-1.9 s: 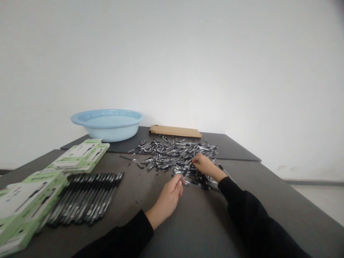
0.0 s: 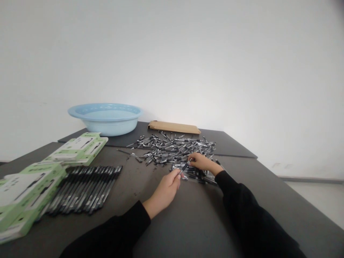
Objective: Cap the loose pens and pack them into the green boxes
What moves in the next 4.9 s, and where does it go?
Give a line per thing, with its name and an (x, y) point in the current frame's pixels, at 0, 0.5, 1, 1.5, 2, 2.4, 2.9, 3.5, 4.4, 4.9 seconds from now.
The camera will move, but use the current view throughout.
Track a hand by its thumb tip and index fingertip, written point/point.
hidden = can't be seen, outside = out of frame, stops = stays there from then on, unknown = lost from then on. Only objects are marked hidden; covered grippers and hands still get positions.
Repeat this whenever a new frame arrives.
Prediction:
clear pen with black grip: (179, 173) (178, 171) (171, 162) (169, 162) (172, 166) (172, 167) (175, 170) (174, 170) (176, 171) (177, 174)
left hand: (180, 175)/(183, 181) (180, 173)/(182, 178) (173, 165)/(175, 170) (170, 165)/(172, 170) (173, 167)/(175, 172) (173, 167)/(175, 172) (176, 170)/(177, 176) (176, 170)/(176, 178) (178, 172)/(180, 177) (180, 175)/(182, 179)
right hand: (190, 164)/(188, 163) (194, 157)/(193, 158) (195, 153)/(196, 153) (188, 171)/(186, 170) (187, 186)/(183, 188) (191, 179)/(188, 180) (187, 172)/(181, 175) (184, 176)/(183, 178) (191, 157)/(188, 156) (192, 157)/(192, 156)

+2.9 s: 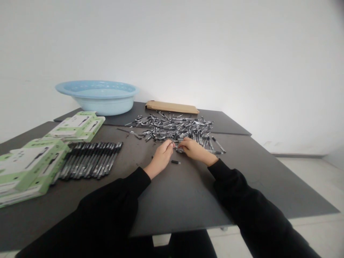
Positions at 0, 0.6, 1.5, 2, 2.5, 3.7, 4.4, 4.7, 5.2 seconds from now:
right hand: (183, 147)/(178, 149) (181, 151)/(179, 152) (187, 133)/(185, 132) (188, 132)/(188, 132) (188, 132)/(187, 131) (176, 142)/(174, 141) (183, 136)/(183, 138) (184, 135)/(184, 140) (182, 143)/(180, 142)

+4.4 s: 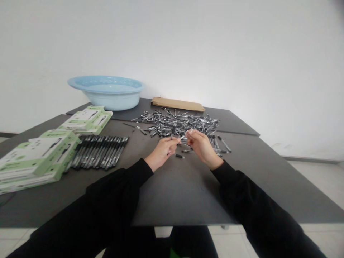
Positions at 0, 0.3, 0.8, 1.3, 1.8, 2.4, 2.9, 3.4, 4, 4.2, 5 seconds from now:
clear pen with black grip: (172, 139) (172, 139) (172, 139) (173, 138) (176, 140) (184, 144) (184, 144) (185, 145) (182, 141) (180, 143) (179, 144)
left hand: (182, 140)/(178, 144) (182, 141)/(180, 144) (183, 140)/(180, 144) (182, 141)/(180, 145) (178, 136)/(183, 144) (183, 144)/(186, 152) (184, 145)/(187, 153) (187, 147)/(187, 153) (185, 142)/(181, 145) (182, 139)/(183, 145) (181, 140)/(184, 146)
right hand: (188, 132)/(188, 135) (189, 131)/(189, 137) (187, 140)/(185, 138) (181, 137)/(181, 139) (188, 130)/(188, 135) (197, 132)/(195, 130) (196, 135)/(195, 134) (194, 138)/(194, 138) (191, 134)/(190, 136) (190, 133)/(188, 136) (189, 132)/(186, 136)

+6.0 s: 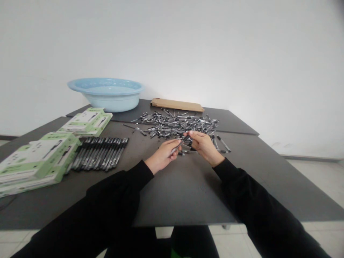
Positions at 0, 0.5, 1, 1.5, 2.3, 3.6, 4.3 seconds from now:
left hand: (182, 140)/(183, 145) (182, 142)/(185, 147) (184, 141)/(184, 148) (183, 141)/(183, 147) (183, 143)/(184, 148) (183, 144)/(186, 149) (183, 146)/(185, 152)
right hand: (189, 131)/(185, 135) (190, 131)/(186, 135) (190, 131)/(187, 135) (191, 129)/(187, 134) (200, 125)/(200, 124) (195, 129)/(196, 131) (192, 130)/(197, 144)

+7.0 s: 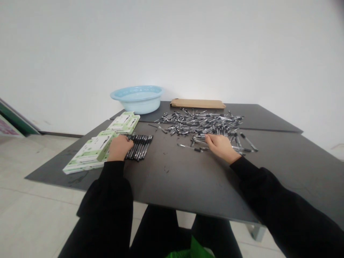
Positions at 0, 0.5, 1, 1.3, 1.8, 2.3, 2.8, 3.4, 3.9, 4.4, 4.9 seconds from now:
left hand: (131, 142)/(129, 145) (136, 136)/(131, 131) (141, 138)/(134, 133) (142, 140)/(135, 135) (142, 140)/(135, 135) (149, 134)/(141, 123) (197, 149)/(195, 139) (196, 142)/(196, 142) (194, 141)/(195, 142) (195, 142)/(195, 143) (198, 146)/(199, 147)
right hand: (206, 136)/(209, 145) (205, 137)/(208, 145) (204, 138)/(208, 146) (204, 138)/(207, 146) (203, 139)/(206, 146) (196, 151)/(198, 150) (198, 146)/(199, 147) (201, 139)/(202, 139) (224, 144)/(220, 144) (228, 146)/(224, 147) (224, 147)/(223, 149)

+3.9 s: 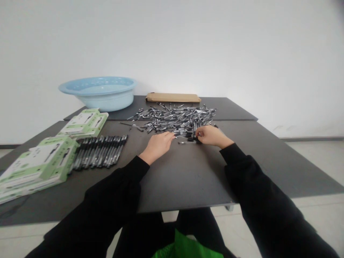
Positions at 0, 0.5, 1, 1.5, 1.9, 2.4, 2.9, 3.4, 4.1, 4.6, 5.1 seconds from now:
thin pen ink refill: hidden hidden hidden hidden hidden (202, 119) (201, 122) (205, 117) (199, 123) (195, 128) (185, 134)
left hand: (173, 138)/(173, 139) (174, 138)/(174, 139) (177, 143)/(177, 143) (180, 147)/(180, 147) (179, 145)/(180, 145) (179, 144)/(184, 139) (181, 143)/(183, 140) stops
right hand: (201, 137)/(197, 138) (205, 139)/(201, 140) (201, 140)/(200, 142) (202, 141)/(201, 143) (208, 137)/(208, 139) (199, 126)/(199, 126) (200, 116)/(201, 126) (202, 113)/(200, 123) (192, 125)/(190, 125) (190, 125)/(189, 128) (186, 132)/(182, 134)

